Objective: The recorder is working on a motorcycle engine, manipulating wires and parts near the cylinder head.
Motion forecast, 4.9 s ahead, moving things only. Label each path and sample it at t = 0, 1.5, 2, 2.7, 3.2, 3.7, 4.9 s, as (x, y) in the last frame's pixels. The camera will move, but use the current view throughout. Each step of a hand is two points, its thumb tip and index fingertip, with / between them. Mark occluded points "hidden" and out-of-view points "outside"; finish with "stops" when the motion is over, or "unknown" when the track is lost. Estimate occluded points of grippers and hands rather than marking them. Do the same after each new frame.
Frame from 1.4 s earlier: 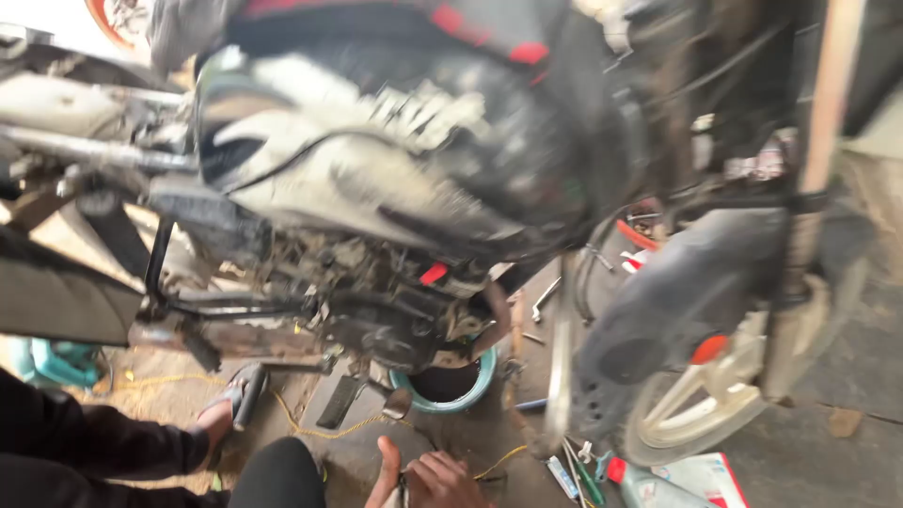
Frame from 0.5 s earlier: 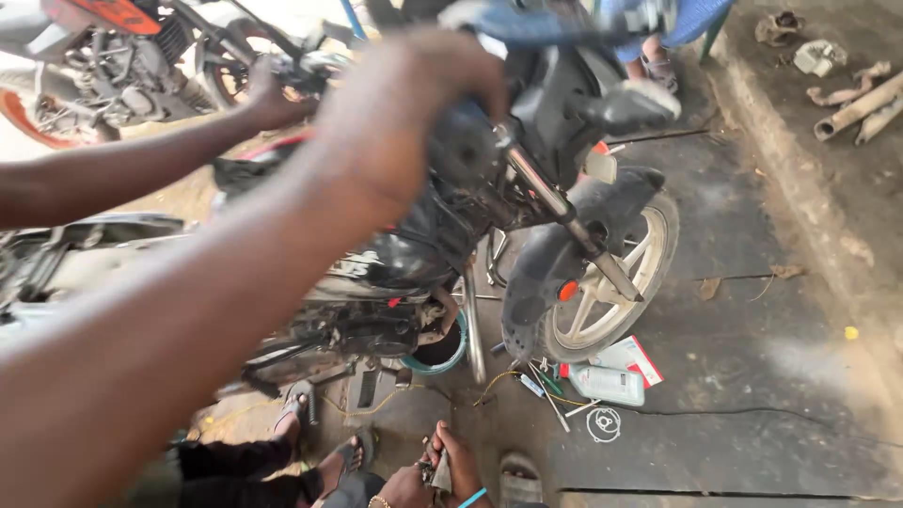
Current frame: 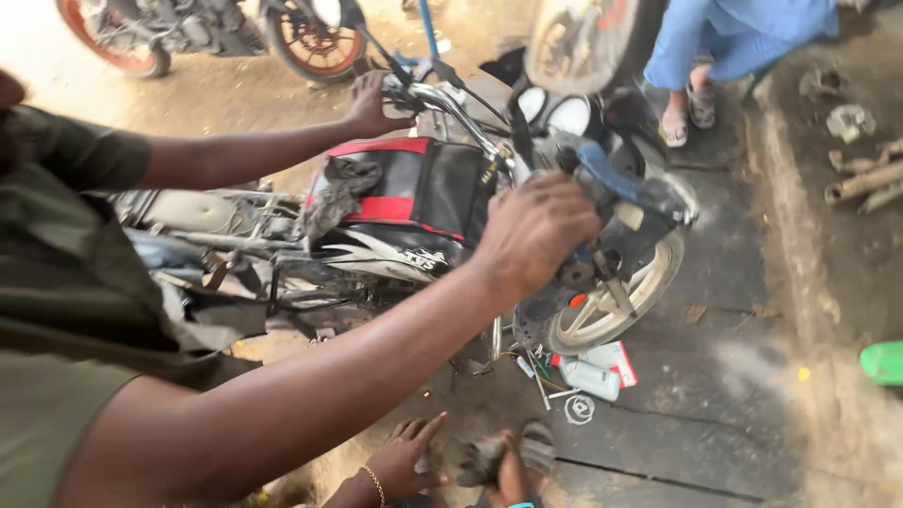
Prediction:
dirty grey rag: (477, 460) outside (425, 493) outside outside (388, 495) (493, 410)
left hand: (584, 243)/(577, 230) outside/(497, 498) (444, 482)/(438, 501) outside (350, 490)/outside (392, 498)/(391, 487) (496, 419)/(498, 408)
right hand: (507, 434)/(490, 434) outside outside outside outside (561, 491)/(558, 478) (504, 416)/(501, 416)

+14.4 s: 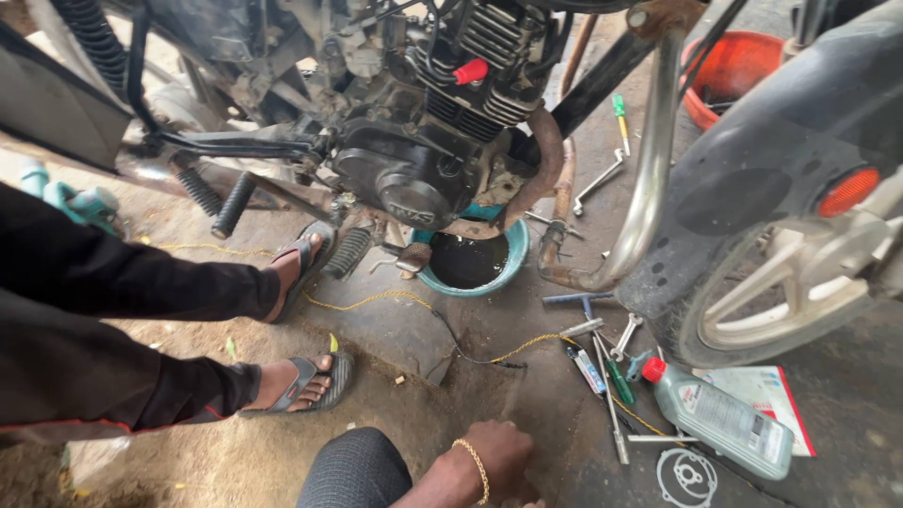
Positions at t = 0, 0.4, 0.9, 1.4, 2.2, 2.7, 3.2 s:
dirty grey rag: hidden hidden (640, 487) (582, 458) (506, 420) stops
left hand: (526, 499)/(516, 475) outside/(570, 479) outside/(586, 488) (524, 431)/(485, 423) (531, 436)/(491, 424) stops

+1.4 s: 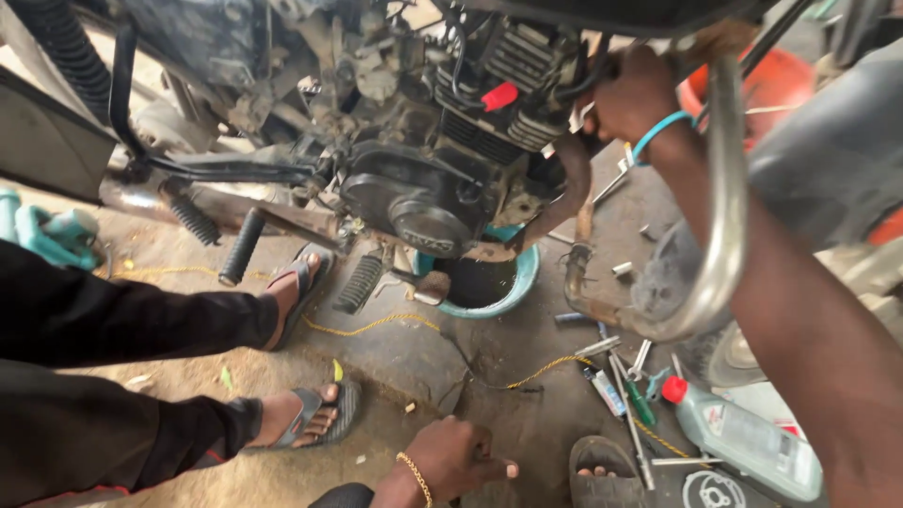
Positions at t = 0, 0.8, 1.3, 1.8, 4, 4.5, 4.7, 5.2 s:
dirty grey rag: (577, 498) (495, 459) (495, 457) (496, 460) hidden hidden hidden hidden
right hand: (593, 81)/(580, 89) (587, 67)/(574, 86) (592, 69)/(581, 82) (592, 75)/(577, 72) (567, 91)/(552, 77) (573, 91)/(558, 92) (563, 92)/(550, 82) (566, 86)/(556, 77)

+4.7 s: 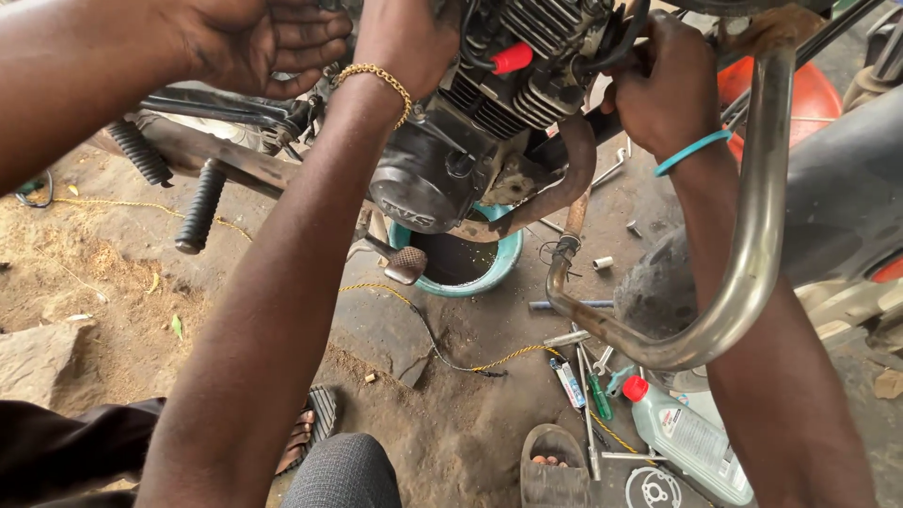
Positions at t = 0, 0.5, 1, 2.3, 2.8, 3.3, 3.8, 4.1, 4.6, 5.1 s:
dirty grey rag: hidden hidden hidden (548, 480) (566, 475) (547, 479) (544, 484) (535, 488) (400, 18) (410, 195)
left hand: (464, 1)/outside (452, 11)/outside (436, 23)/(436, 20) (496, 478)/(520, 462) (520, 492)/(541, 478) (501, 486)/(531, 469) (494, 484)/(524, 467) (506, 461)/(516, 450) outside (419, 155)/(423, 155)
right hand: (624, 62)/(611, 47) (630, 55)/(620, 42) (636, 43)/(624, 33) (643, 40)/(626, 27) (645, 59)/(626, 45) (639, 43)/(620, 24) (645, 37)/(631, 20) (623, 31)/(620, 53) (621, 40)/(616, 48) (620, 56)/(617, 38)

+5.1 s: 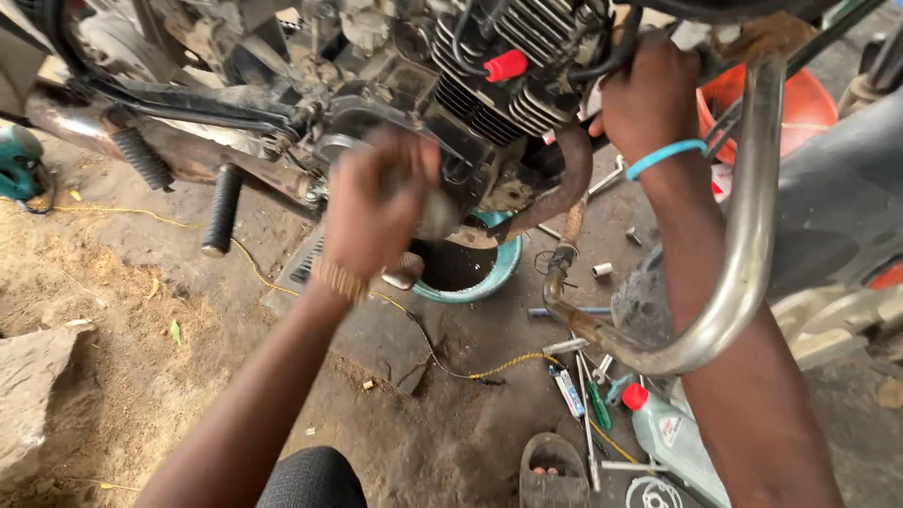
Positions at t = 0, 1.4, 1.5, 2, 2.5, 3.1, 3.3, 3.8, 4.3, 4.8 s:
dirty grey rag: (420, 200) (436, 17) (435, 14) (427, 384) (433, 399) (431, 414) (431, 419) (421, 410) (421, 415) (425, 418)
left hand: (431, 162)/(434, 162) (442, 6)/outside (439, 7)/outside (446, 338)/(458, 326) (428, 379)/(447, 366) (431, 388)/(448, 382) (429, 391)/(448, 385) (422, 384)/(440, 378) (420, 389)/(441, 382) (423, 394)/(445, 382)
right hand: (623, 72)/(620, 56) (596, 74)/(599, 44) (600, 76)/(604, 58) (616, 71)/(613, 46) (636, 69)/(619, 52) (624, 72)/(604, 69) (622, 62)/(605, 73) (625, 73)/(614, 44) (632, 67)/(612, 52) (614, 59)/(605, 51)

